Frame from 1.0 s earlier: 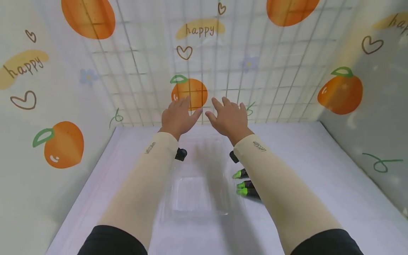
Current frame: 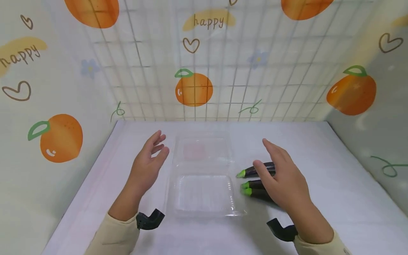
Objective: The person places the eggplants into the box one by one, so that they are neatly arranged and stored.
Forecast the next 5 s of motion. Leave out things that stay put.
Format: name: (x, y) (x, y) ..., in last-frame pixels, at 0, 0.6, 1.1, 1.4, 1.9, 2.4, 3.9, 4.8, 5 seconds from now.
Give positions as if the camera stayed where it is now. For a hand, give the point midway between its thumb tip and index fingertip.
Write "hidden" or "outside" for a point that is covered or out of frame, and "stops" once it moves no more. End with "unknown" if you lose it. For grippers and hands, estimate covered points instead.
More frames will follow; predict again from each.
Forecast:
dark purple eggplant with green stem: (264, 195) (264, 195) (270, 193) (272, 195) (273, 177) (254, 166) (205, 167) (205, 174) (206, 175)
left hand: (180, 139) (175, 171) (185, 177) (186, 179) (185, 178) (185, 178) (187, 181) stops
right hand: (269, 150) (293, 181) (287, 198) (290, 196) (290, 179) (273, 167) (224, 168) (226, 175) (226, 174)

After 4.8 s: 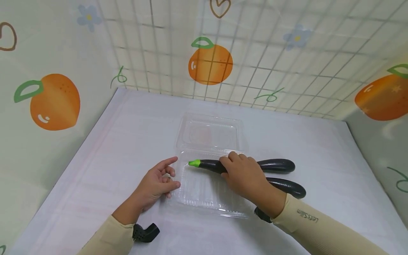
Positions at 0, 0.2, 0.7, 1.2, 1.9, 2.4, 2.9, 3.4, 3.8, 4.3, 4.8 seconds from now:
dark purple eggplant with green stem: (280, 185) (280, 185) (280, 185) (280, 185) (281, 179) (285, 173) (291, 162) (248, 160) (229, 171) (218, 179) (217, 181)
right hand: (235, 168) (236, 167) (244, 162) (290, 171) (294, 181) (298, 174) (299, 164) (260, 161) (244, 175) (236, 182) (236, 184)

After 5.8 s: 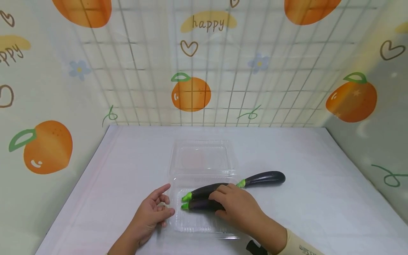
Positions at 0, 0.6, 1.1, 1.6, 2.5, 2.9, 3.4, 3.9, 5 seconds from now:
dark purple eggplant with green stem: (263, 178) (263, 178) (263, 178) (263, 178) (270, 174) (270, 173) (256, 180) (228, 201) (210, 224)
right hand: (226, 203) (234, 191) (273, 171) (281, 171) (282, 173) (283, 171) (269, 178) (244, 198) (235, 217)

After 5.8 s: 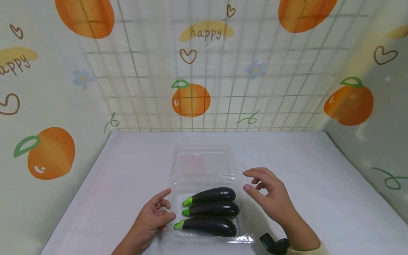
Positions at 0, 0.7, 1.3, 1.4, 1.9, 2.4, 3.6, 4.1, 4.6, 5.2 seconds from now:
clear plastic clamshell box: (205, 198) (205, 198) (205, 198) (205, 198) (205, 198) (205, 198) (208, 198) (208, 198) (208, 202) (209, 209)
right hand: (254, 178) (257, 166) (252, 169) (251, 170) (247, 174) (247, 174) (248, 177) (250, 177) (255, 187) (255, 190)

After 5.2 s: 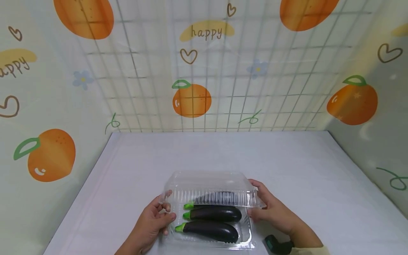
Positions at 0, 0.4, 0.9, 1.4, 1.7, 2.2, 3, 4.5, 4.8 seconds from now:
clear plastic clamshell box: (210, 210) (210, 209) (211, 209) (214, 208) (214, 208) (213, 207) (213, 206) (209, 197) (209, 196)
left hand: (188, 199) (188, 199) (189, 200) (186, 200) (186, 201) (190, 208) (189, 210) (187, 203) (187, 202)
right hand: (257, 191) (257, 192) (257, 196) (262, 199) (263, 200) (264, 204) (264, 206) (258, 201) (258, 200)

